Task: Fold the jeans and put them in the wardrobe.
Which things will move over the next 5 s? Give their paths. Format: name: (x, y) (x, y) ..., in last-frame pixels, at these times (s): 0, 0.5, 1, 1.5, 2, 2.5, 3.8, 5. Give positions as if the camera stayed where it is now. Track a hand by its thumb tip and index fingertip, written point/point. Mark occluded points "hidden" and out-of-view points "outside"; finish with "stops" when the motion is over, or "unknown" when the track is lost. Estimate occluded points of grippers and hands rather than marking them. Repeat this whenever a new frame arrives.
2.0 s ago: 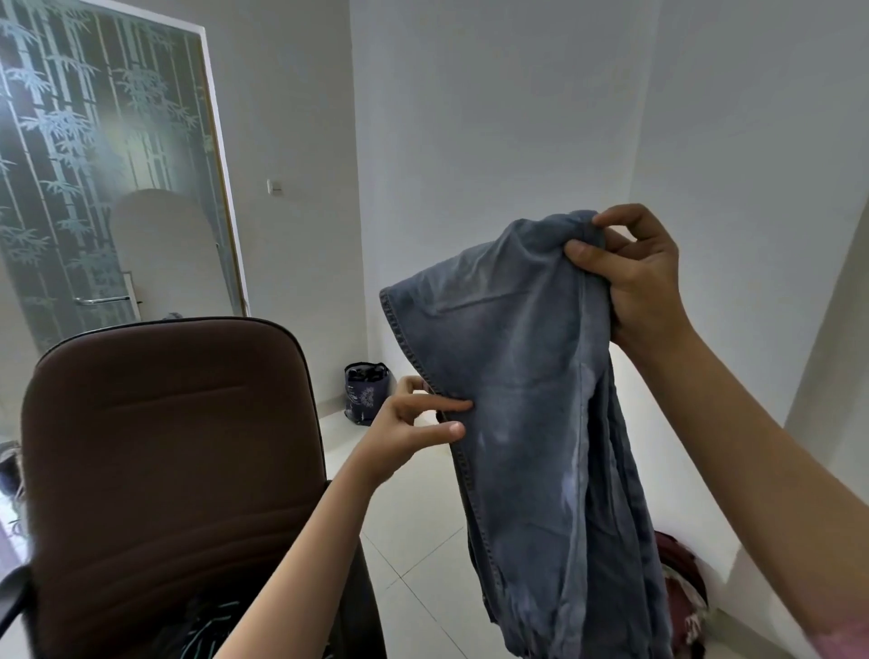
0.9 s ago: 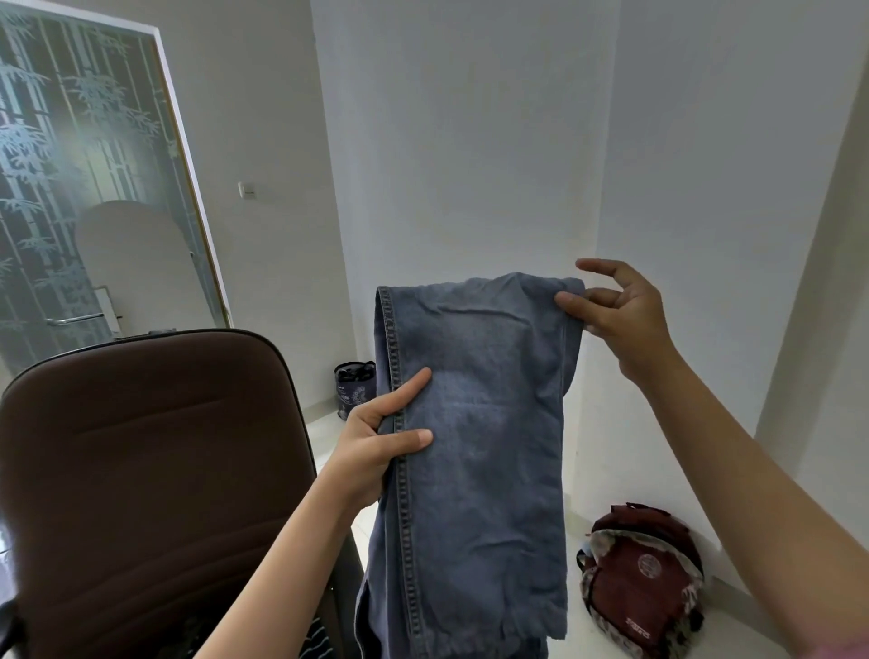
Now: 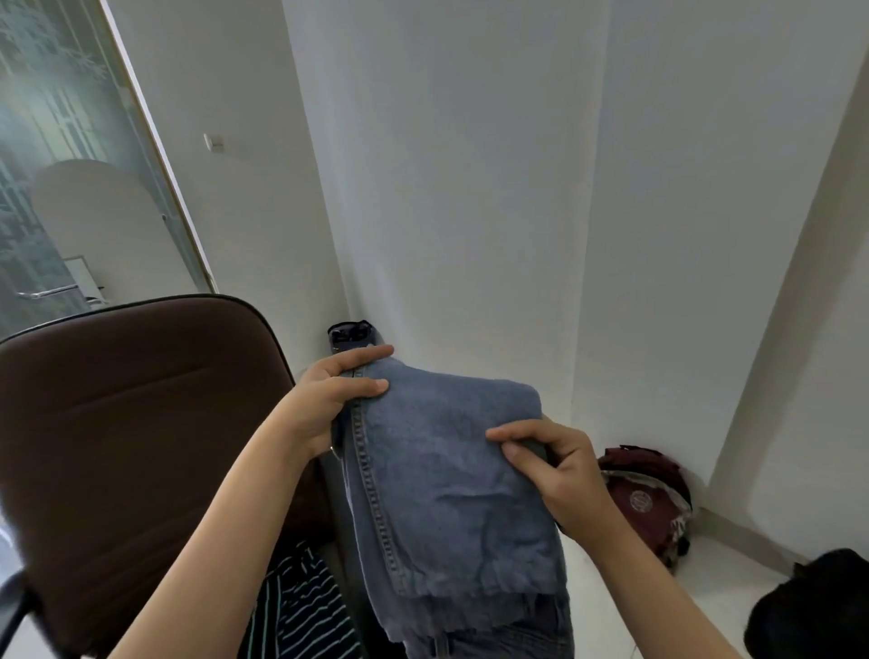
blue denim jeans: (455, 496) (475, 498) (464, 509) (474, 519) (488, 518) (464, 498) (487, 534) (471, 574)
left hand: (389, 387)/(398, 351) (384, 430)/(393, 418) (409, 442)/(387, 390) (415, 469)/(415, 448) (419, 473)/(413, 434) (411, 474)/(398, 427) (418, 446)/(419, 415) (421, 539)/(408, 510)
right hand: (502, 443)/(490, 441) (509, 384)/(501, 366) (525, 443)/(530, 383) (517, 460)/(526, 421) (533, 435)/(547, 411) (533, 476)/(575, 400) (507, 486)/(528, 439) (492, 516)/(505, 463)

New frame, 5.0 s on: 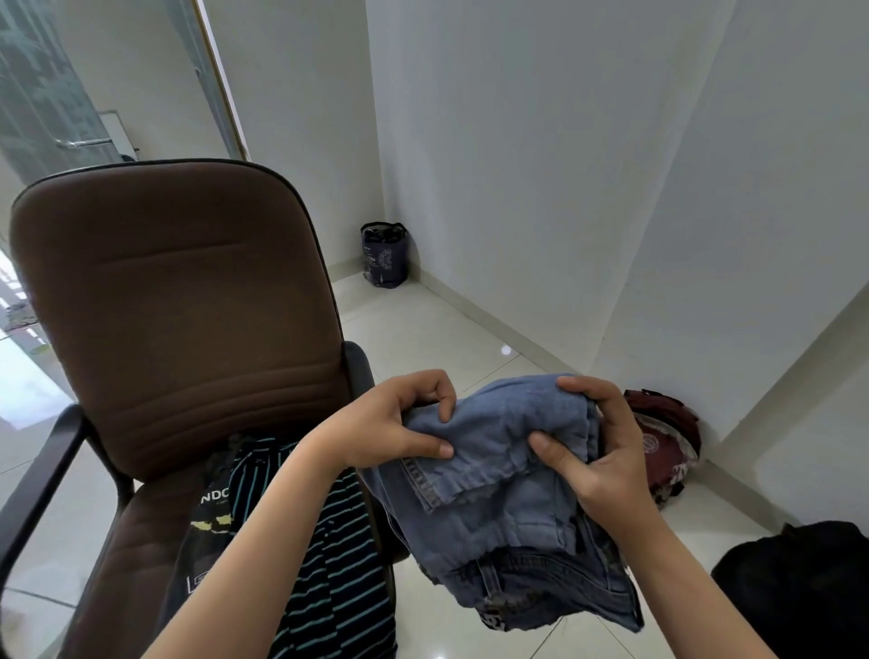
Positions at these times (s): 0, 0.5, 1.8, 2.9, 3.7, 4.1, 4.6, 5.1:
blue denim jeans: (502, 489) (495, 479) outside hidden hidden hidden hidden hidden
left hand: (454, 447)/(445, 417) (457, 435)/(473, 435) outside unknown
right hand: (532, 439)/(562, 389) (551, 474)/(573, 363) outside unknown

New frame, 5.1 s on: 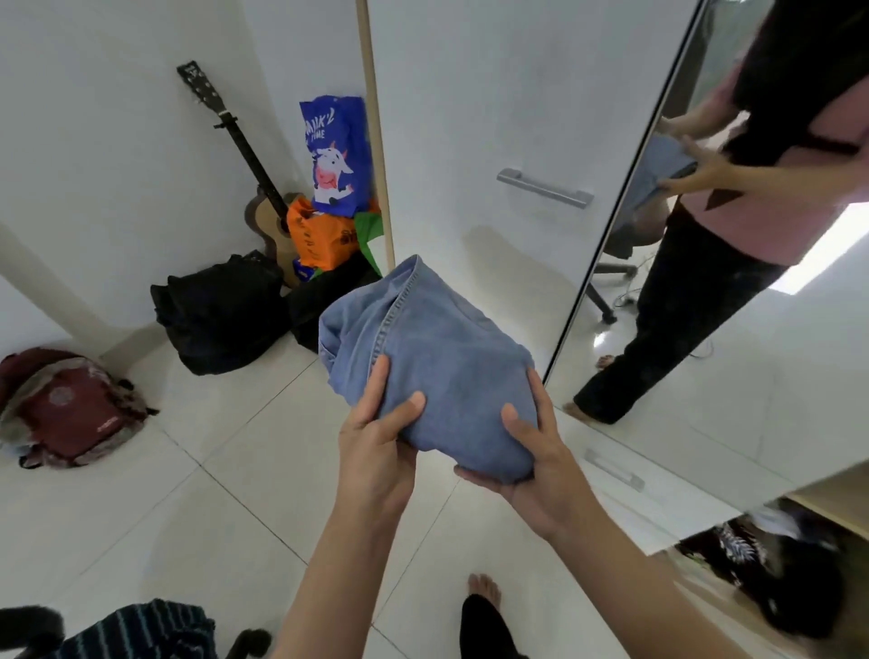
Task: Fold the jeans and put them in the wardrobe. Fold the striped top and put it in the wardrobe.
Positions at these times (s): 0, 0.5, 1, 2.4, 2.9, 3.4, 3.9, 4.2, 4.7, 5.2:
blue denim jeans: (437, 370) (573, 458) outside outside outside outside outside outside outside outside
left hand: (428, 393)/(399, 351) (517, 473)/(496, 411) outside outside outside outside outside outside outside outside/(828, 544)
right hand: (488, 410)/(508, 360) (634, 488)/(670, 400) outside outside outside outside outside outside outside outside

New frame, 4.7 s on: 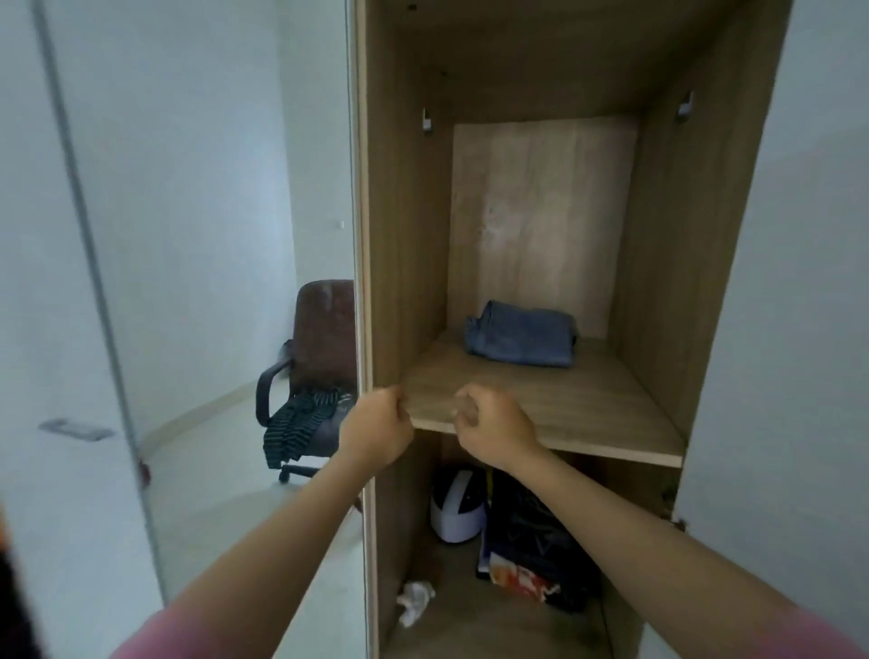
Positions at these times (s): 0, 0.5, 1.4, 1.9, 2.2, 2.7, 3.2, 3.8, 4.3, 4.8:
left hand: (399, 410)/(405, 415) outside unknown
right hand: (455, 407)/(456, 390) (73, 641)/(73, 621) unknown

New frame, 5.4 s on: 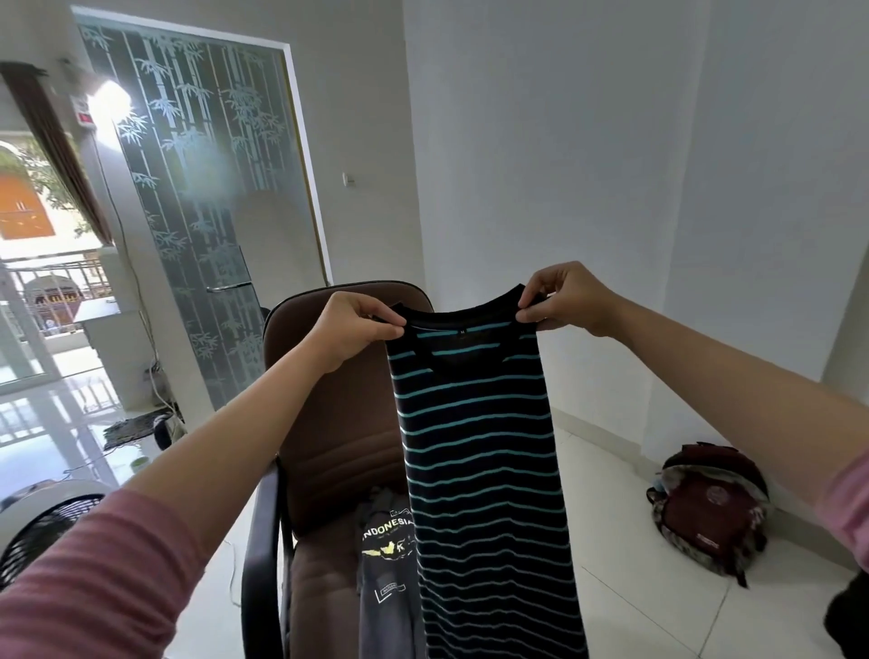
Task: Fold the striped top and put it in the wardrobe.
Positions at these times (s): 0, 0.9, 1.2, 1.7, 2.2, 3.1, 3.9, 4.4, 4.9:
black top with teal stripes: (482, 482) (472, 467) (473, 475) (482, 500) (471, 486) (482, 480) (439, 437) (450, 462) (462, 466)
left hand: (400, 335)/(404, 324) (394, 336)/(397, 325) (401, 332)/(405, 319) (397, 356)/(398, 347) (385, 350)/(394, 338) (390, 350)/(384, 339) (368, 342)/(380, 337) (371, 342)/(391, 340) (372, 331)/(393, 323)
right hand: (522, 322)/(525, 310) (522, 334)/(523, 325) (528, 333)/(525, 324) (524, 350)/(517, 338) (521, 341)/(508, 328) (502, 328)/(492, 322) (475, 317)/(461, 314) (487, 332)/(479, 325) (485, 313)/(472, 307)

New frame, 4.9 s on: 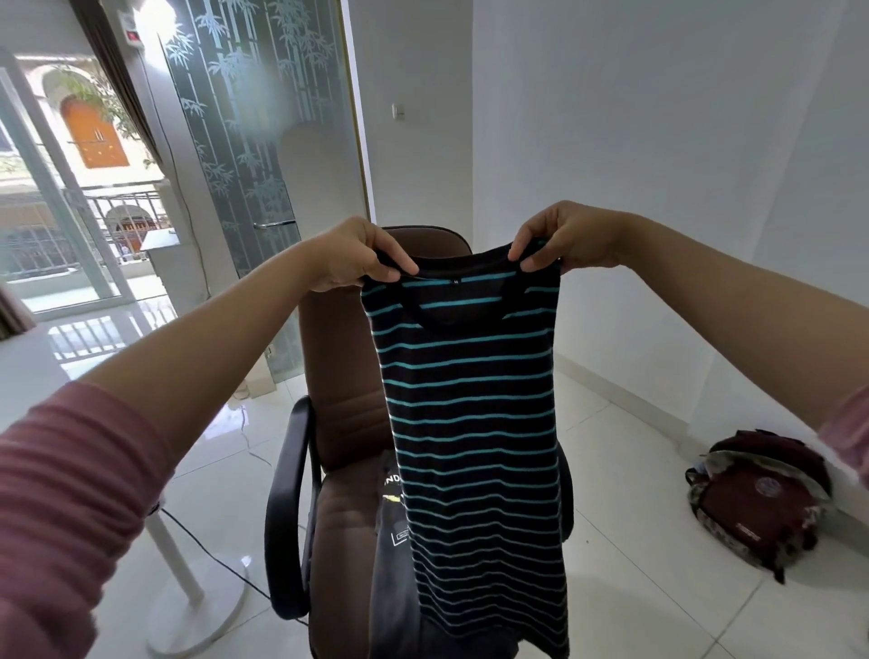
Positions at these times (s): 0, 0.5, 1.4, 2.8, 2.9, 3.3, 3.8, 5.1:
black top with teal stripes: (475, 448) (437, 382) (421, 354) (440, 564) (441, 564) (441, 576) (441, 576) (448, 565)
left hand: (393, 281)/(415, 275) (378, 269)/(393, 263) (374, 307)/(388, 301) (399, 522)/(400, 504) (396, 519)/(397, 502) (391, 516)/(394, 506) (399, 546)/(383, 542) (404, 527)/(407, 513)
right hand: (526, 270)/(511, 262) (481, 258)/(468, 251) (472, 299)/(460, 292) (488, 521)/(484, 510) (486, 516)/(485, 501) (487, 515)/(489, 505) (479, 533)/(505, 521) (496, 533)/(495, 512)

